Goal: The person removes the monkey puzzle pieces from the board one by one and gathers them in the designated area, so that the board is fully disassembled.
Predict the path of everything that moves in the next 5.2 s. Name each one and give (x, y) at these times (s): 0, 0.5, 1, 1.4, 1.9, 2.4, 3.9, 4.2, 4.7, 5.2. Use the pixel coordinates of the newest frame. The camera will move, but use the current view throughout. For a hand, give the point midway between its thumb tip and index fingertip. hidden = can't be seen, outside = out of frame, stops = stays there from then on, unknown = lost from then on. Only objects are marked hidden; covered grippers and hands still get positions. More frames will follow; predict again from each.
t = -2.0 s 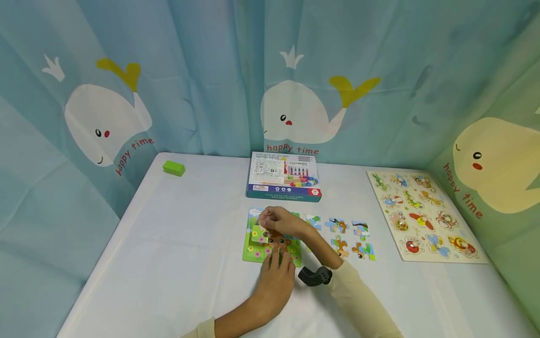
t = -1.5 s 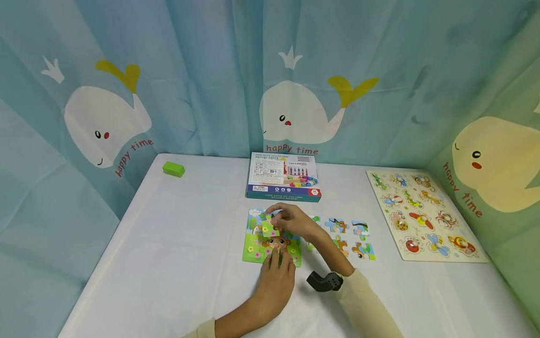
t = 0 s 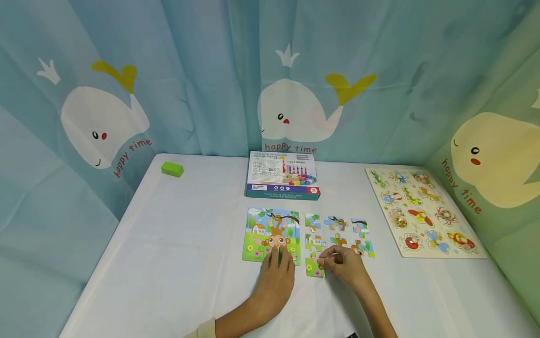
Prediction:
right hand: (331, 260) (331, 261) (332, 262) (332, 262) (331, 256) (306, 238) (285, 251) stops

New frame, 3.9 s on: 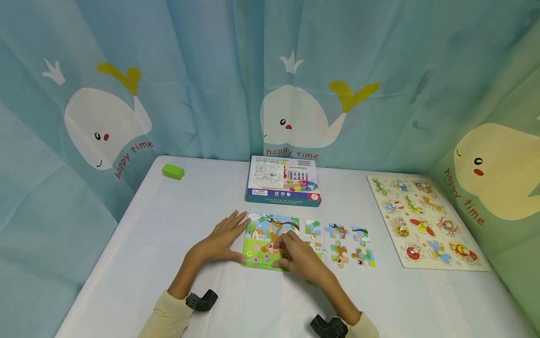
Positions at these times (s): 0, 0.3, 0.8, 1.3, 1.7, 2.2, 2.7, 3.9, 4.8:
green edge puzzle piece with pink flower: (270, 259) (271, 257) (271, 257) (271, 257) (270, 257) (271, 256) (285, 244) (343, 283) (342, 282)
right hand: (284, 257) (285, 257) (285, 257) (283, 256) (285, 251) (285, 250) (301, 236) (360, 277) (363, 280)

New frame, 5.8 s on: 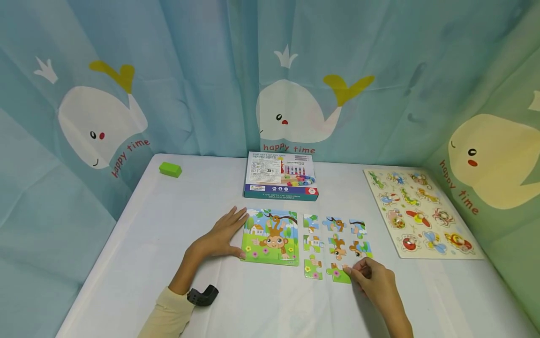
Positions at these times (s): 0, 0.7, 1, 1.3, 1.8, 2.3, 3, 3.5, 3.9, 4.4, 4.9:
green corner puzzle piece with monkey arm: (288, 254) (288, 254) (288, 254) (288, 254) (288, 254) (287, 252) (286, 250) (286, 251) (287, 250) (295, 249) (340, 251)
right hand: (360, 271) (340, 239) (312, 237) (294, 247) (294, 250) (294, 250) (294, 250) (294, 247) (299, 242) (311, 241) (354, 244)

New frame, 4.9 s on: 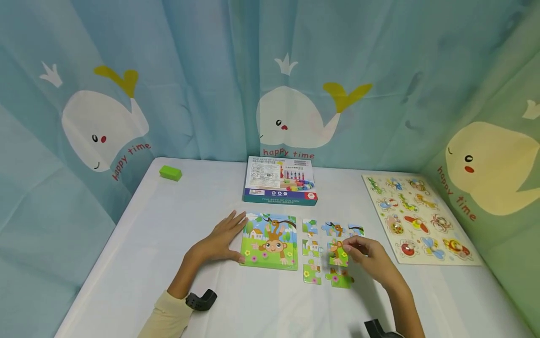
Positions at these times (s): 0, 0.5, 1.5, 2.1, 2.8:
green corner puzzle piece with monkey arm: (338, 255) (370, 279) stops
right hand: (353, 248) (382, 269) (381, 272) stops

